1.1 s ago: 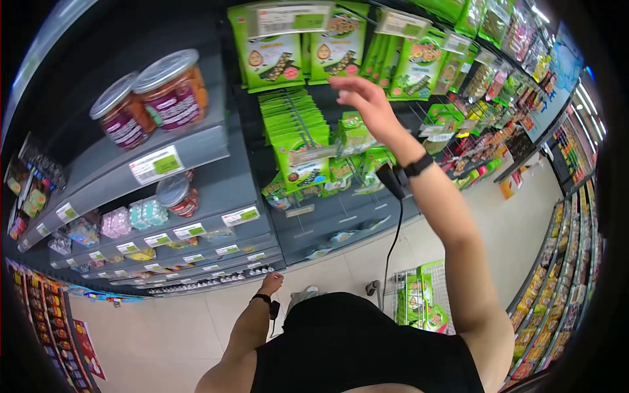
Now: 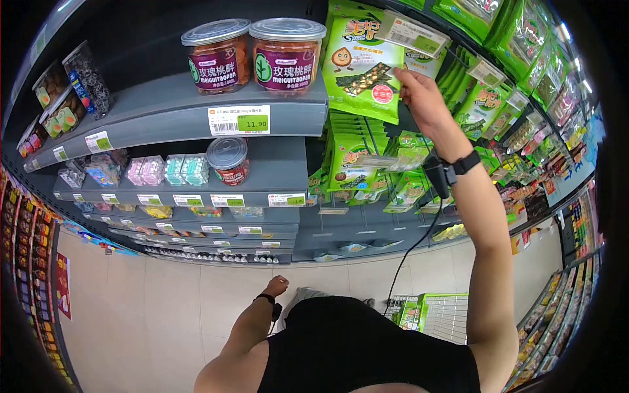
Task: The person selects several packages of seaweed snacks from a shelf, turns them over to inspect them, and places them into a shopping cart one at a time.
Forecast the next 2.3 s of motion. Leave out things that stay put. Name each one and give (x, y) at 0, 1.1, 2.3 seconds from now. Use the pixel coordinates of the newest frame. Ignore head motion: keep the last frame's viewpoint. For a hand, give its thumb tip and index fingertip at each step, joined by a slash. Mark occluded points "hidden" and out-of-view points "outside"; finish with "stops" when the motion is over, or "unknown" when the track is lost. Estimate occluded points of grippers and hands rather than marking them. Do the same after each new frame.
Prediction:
large green seaweed snack package: (362, 64) (470, 223) (460, 343)
left hand: (289, 282)/(287, 283) (312, 281)/(310, 282) (457, 333)/(457, 330)
right hand: (396, 71)/(391, 81) (480, 238)/(472, 235) (448, 348)/(444, 338)

